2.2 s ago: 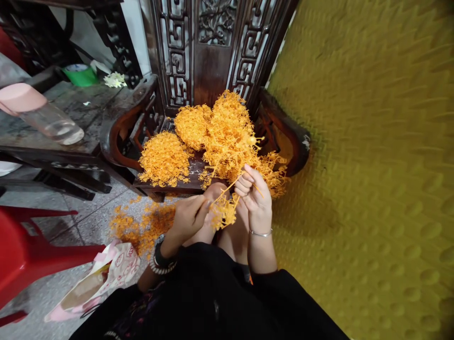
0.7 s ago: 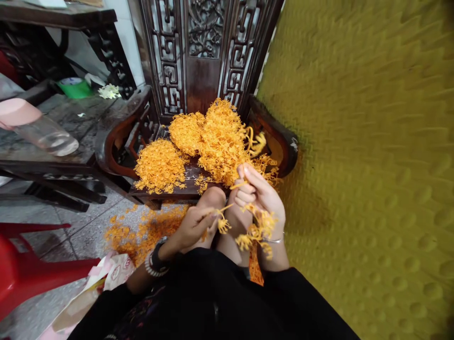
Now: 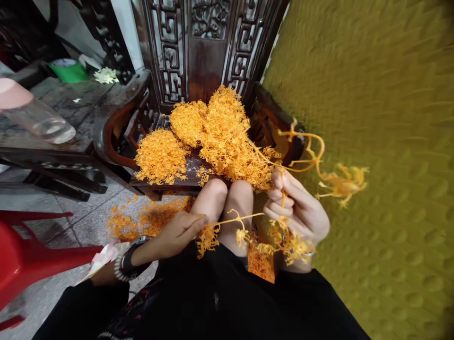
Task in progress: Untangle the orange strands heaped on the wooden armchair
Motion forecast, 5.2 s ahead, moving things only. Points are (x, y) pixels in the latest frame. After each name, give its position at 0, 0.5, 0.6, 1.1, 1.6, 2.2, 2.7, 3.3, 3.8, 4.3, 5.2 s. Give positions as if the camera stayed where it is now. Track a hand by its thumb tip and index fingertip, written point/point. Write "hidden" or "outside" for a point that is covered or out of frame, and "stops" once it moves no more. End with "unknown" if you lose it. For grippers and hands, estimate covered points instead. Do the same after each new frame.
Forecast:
long branching orange sprig: (285, 194) (335, 171) (325, 162) (278, 161) (263, 171) (278, 185) (259, 188) (330, 191) (295, 158) (288, 160) (263, 189)
left hand: (203, 217)/(188, 234) (163, 151)/(163, 149) (166, 142)/(158, 136) (243, 180)/(250, 167) (239, 182)/(240, 181) (218, 224)/(215, 234) (190, 231)/(181, 242) (162, 223)/(147, 238) (161, 139)/(150, 132) (183, 138)/(172, 126) (199, 206)/(206, 212)
right hand: (283, 179)/(288, 187) (338, 153)/(341, 163) (332, 147)/(334, 158) (298, 141)/(296, 158) (279, 155)/(283, 170) (281, 172)/(292, 190) (262, 169)/(276, 188) (339, 151)/(352, 173) (306, 147)/(315, 162) (301, 149)/(310, 162) (276, 169)/(288, 187)

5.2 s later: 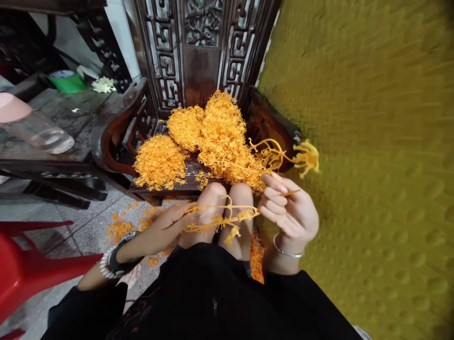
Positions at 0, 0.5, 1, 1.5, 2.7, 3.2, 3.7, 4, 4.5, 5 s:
long branching orange sprig: (259, 194) (246, 202) (263, 182) (276, 167) (286, 174) (328, 177) (287, 163) (257, 164) (273, 166) (346, 153)
left hand: (197, 213)/(204, 217) (174, 226)/(173, 240) (112, 201)/(103, 227) (159, 148)/(154, 140) (223, 211)/(214, 211) (145, 172)/(149, 164) (174, 153)/(169, 146) (229, 195)/(237, 187) (216, 212)/(209, 228) (137, 209)/(137, 221)
right hand: (271, 173)/(284, 191) (256, 180)/(272, 196) unknown

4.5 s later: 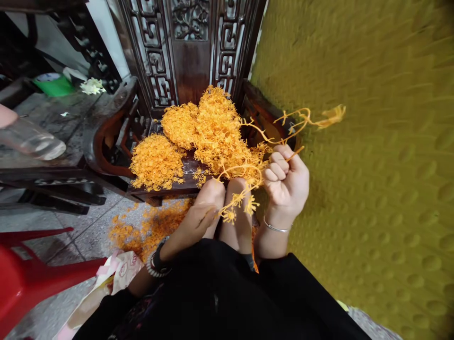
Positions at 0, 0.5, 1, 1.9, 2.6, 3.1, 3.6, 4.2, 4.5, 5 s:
long branching orange sprig: (268, 159) (339, 141) (263, 137) (246, 163) (258, 129) (233, 150) (283, 138) (261, 132) (235, 148) (231, 159)
left hand: (214, 208)/(208, 224) (135, 211)/(136, 222) (160, 158)/(159, 152) (214, 202)/(210, 221) (156, 153)/(155, 156) (166, 146)/(174, 139) (184, 208)/(190, 220) (167, 151)/(161, 146) (224, 180)/(229, 175) (231, 190)/(222, 205)
right hand: (281, 146)/(290, 160) (337, 118)/(340, 145) (281, 126)/(290, 139) (265, 145)/(273, 158) (256, 142)/(243, 154) (235, 148)/(223, 155) (290, 133)/(280, 150) (274, 134)/(275, 147) (249, 135)/(254, 146) (236, 139)/(246, 144)

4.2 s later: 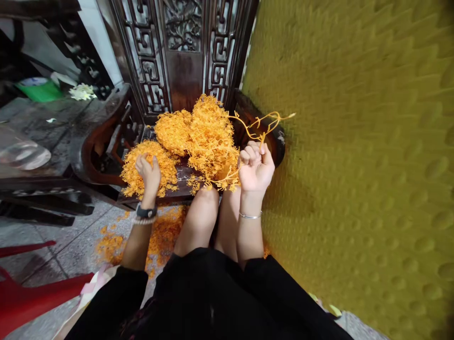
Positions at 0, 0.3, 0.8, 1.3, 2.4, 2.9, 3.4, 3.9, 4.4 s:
long branching orange sprig: (252, 142) (228, 157) (224, 168) (242, 120) (286, 166) (282, 202) hidden hidden hidden
small orange sprig: (194, 183) (194, 183) (194, 183) (194, 183) (194, 183) (194, 183) (194, 183) (190, 181) (197, 172)
left hand: (160, 159)/(154, 154) (217, 189)/(223, 184) (224, 199)/(216, 214) (169, 172)/(167, 186) unknown
right hand: (264, 144)/(265, 156) (240, 145)/(245, 156) (229, 147)/(238, 152) (248, 114)/(261, 122) (303, 164)/(298, 185) (290, 218)/(291, 232) (259, 213)/(254, 215) (195, 179)/(195, 178) (204, 158)/(205, 161)

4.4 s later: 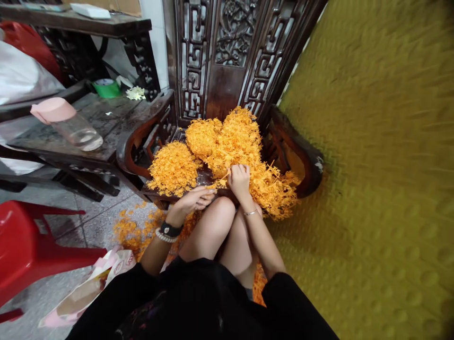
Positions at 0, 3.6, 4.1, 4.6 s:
large tangled heap of orange strands: (243, 151) (267, 110) (259, 98) (266, 112)
bushy orange sprig: hidden hidden (267, 165) (262, 180)
left hand: (217, 192)/(209, 196) (236, 145)/(249, 140) (238, 99)/(235, 99) (241, 112)/(244, 111)
right hand: (228, 169)/(228, 172) (282, 105)/(273, 113) (266, 149)/(262, 162) (265, 170)/(262, 177)

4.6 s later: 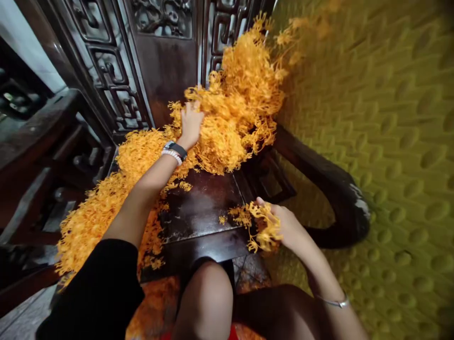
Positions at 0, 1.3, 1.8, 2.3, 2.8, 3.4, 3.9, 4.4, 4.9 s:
large tangled heap of orange strands: (236, 106) (224, 123) stops
bushy orange sprig: (258, 225) (301, 302) (292, 281) (286, 264) outside outside outside outside outside
left hand: (201, 111)/(205, 108) (189, 213)/(185, 201) (193, 193)/(189, 182) (190, 231)/(193, 215) (139, 270)/(124, 247) (143, 229)/(114, 214) (94, 284)/(74, 270) outside/(217, 333) outside
right hand: (259, 208)/(255, 216) (279, 269)/(251, 279) unknown

